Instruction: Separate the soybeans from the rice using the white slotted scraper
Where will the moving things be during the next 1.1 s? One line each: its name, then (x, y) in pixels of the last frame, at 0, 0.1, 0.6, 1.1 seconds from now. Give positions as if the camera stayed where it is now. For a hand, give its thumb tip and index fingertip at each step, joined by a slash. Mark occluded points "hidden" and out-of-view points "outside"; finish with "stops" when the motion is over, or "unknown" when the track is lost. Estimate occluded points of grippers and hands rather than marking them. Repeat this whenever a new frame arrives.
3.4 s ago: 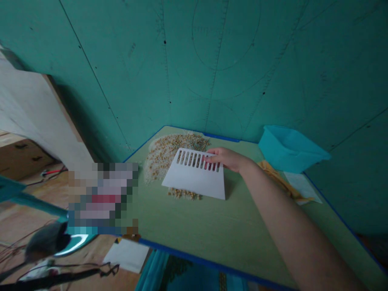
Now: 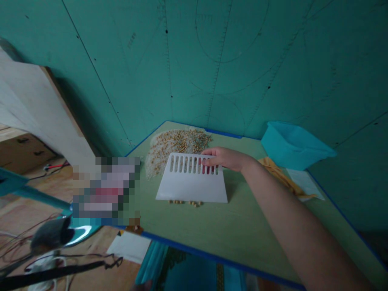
white slotted scraper: (193, 179) (193, 180) (192, 198) (187, 213)
small bunch of soybeans: (186, 203) (186, 204) (187, 225) (190, 254)
right hand: (200, 165)/(199, 165) (200, 166)/(199, 166) (200, 185)/(203, 182) (195, 201)/(198, 199)

